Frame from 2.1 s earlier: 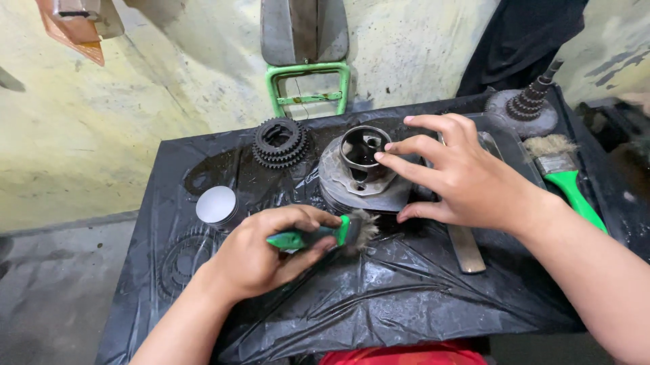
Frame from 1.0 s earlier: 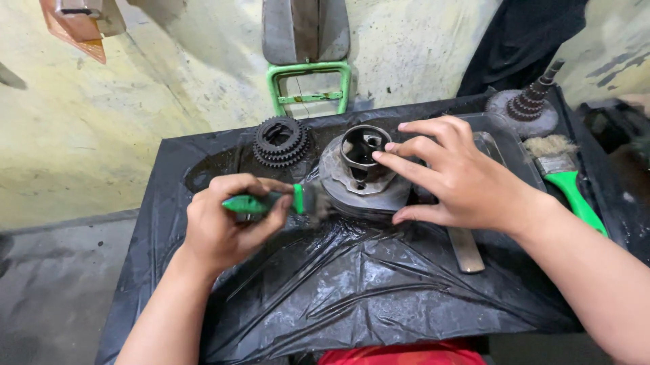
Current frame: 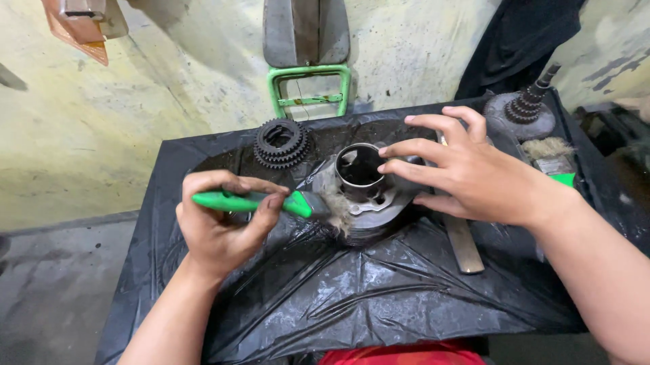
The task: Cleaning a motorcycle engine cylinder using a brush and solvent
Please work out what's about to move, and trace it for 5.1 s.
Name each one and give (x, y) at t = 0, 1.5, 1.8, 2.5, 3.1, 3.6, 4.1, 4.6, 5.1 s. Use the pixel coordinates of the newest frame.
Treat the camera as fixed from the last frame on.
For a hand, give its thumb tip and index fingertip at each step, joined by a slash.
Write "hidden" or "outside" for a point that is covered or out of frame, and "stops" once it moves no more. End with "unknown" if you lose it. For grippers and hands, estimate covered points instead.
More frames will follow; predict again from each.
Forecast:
green and grey handled paintbrush: (271, 205) (268, 214) (289, 229) (314, 234) (301, 223) (299, 228) (331, 229) (302, 223) (261, 192)
finned metal engine cylinder: (363, 195) (351, 181) (355, 180) stops
left hand: (276, 198)/(235, 190) (278, 208)/(238, 210) (304, 223)/(272, 221) (320, 240)/(295, 219) (310, 219)/(290, 204) (310, 240)/(292, 225) (331, 241)/(339, 227) (307, 231)/(307, 214) (276, 196)/(241, 189)
right hand: (421, 197)/(385, 169) (358, 213)/(374, 156) (373, 211)/(377, 152) (402, 188)/(376, 155) (405, 183)/(377, 156) (403, 181)/(376, 154) (403, 185)/(373, 156) (408, 170)/(374, 159) (400, 181)/(372, 157)

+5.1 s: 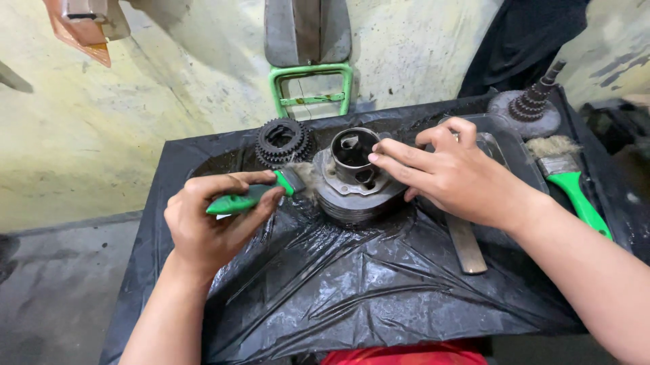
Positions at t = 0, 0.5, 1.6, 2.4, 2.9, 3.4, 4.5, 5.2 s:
green and grey handled paintbrush: (262, 193) (260, 181) (291, 211) (291, 207) (271, 180) (264, 182) (275, 201) (291, 213)
left hand: (277, 197)/(241, 190) (268, 176)/(226, 174) (303, 220)/(270, 215) (307, 216)/(272, 218) (281, 185)/(254, 185) (271, 181)/(240, 177) (279, 203)/(242, 163) (290, 218)/(266, 196)

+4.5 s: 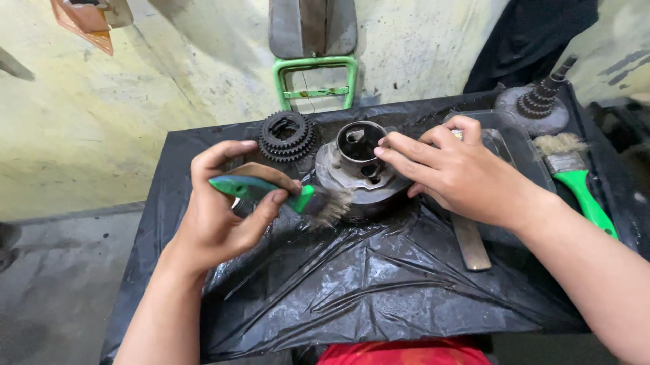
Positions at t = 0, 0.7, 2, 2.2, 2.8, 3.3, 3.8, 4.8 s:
green and grey handled paintbrush: (280, 195) (296, 206) (314, 237) (300, 219) (329, 240) (325, 236) (316, 228) (330, 245)
left hand: (284, 197)/(248, 155) (295, 211)/(272, 189) (336, 243)/(302, 246) (320, 225)/(293, 227) (354, 251)/(326, 246) (348, 248)/(327, 243) (337, 233)/(315, 233) (362, 256)/(339, 258)

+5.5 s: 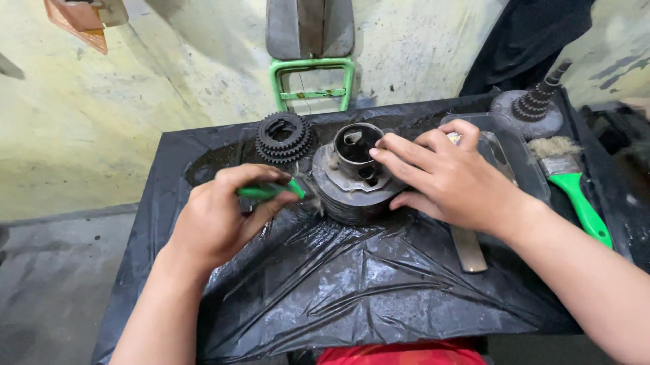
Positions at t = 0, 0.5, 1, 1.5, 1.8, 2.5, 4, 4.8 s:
green and grey handled paintbrush: (279, 191) (277, 185) (275, 187) (276, 193) (298, 209) (306, 229) (281, 188) (293, 186)
left hand: (288, 203)/(270, 172) (278, 194)/(265, 172) (282, 194)/(258, 167) (285, 195)/(254, 171) (310, 214)/(278, 191) (316, 241)/(277, 233) (273, 181)/(245, 157) (287, 180)/(253, 160)
right hand: (392, 202)/(377, 152) (377, 207)/(361, 160) (346, 212)/(353, 155) (387, 213)/(380, 163) (384, 214)/(387, 164) (397, 211)/(392, 172) (402, 199)/(391, 160) (413, 180)/(393, 151)

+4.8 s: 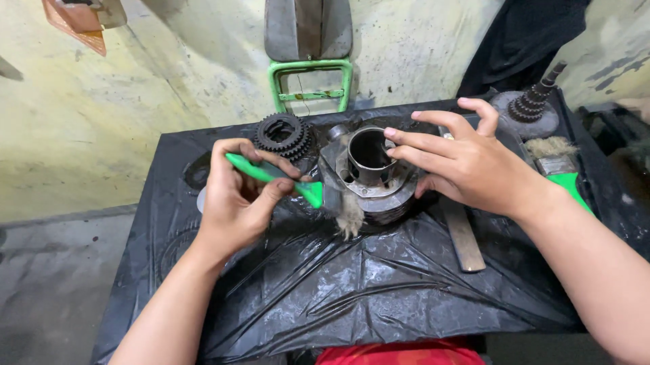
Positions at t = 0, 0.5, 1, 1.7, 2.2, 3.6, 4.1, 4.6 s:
green and grey handled paintbrush: (294, 187) (272, 164) (267, 160) (274, 182) (271, 182) (271, 176) (268, 167) (294, 170)
left hand: (288, 181)/(254, 160) (267, 159)/(231, 150) (268, 158)/(231, 153) (280, 184)/(233, 180) (276, 185)/(278, 177) (274, 181)/(279, 173) (278, 173)/(252, 151) (302, 183)/(293, 161)

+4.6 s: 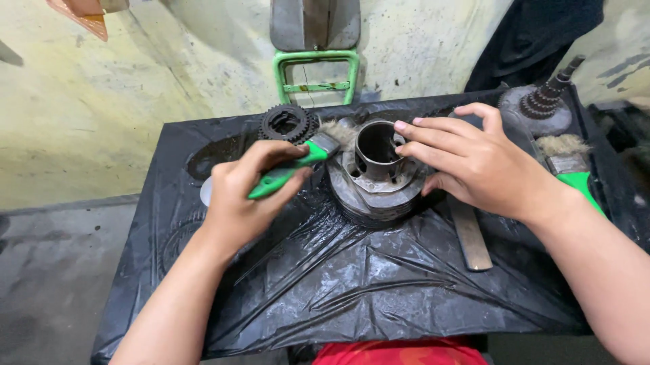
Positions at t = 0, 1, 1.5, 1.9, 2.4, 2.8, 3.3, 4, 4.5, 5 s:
green and grey handled paintbrush: (300, 162) (306, 228) (286, 187) (280, 173) (294, 179) (283, 168) (272, 162) (279, 175) (265, 179) (269, 192)
finned metal engine cylinder: (377, 173) (377, 174) (380, 174) (379, 177) (378, 178) (378, 178) (372, 181) (374, 181) (371, 181) (365, 183)
left hand: (307, 176)/(299, 153) (311, 248)/(317, 232) (296, 200)/(268, 150) (280, 176)/(236, 127) (289, 184)/(246, 163) (278, 174)/(236, 156) (273, 159)/(223, 159) (282, 176)/(228, 176) (266, 171)/(217, 166) (280, 182)/(239, 172)
right hand: (421, 184)/(403, 149) (417, 176)/(402, 152) (412, 187)/(399, 159) (405, 199)/(394, 164) (416, 171)/(404, 155) (411, 179)/(398, 160) (396, 200)/(387, 168) (419, 162)/(394, 153) (408, 186)/(390, 164) (390, 207)/(380, 166)

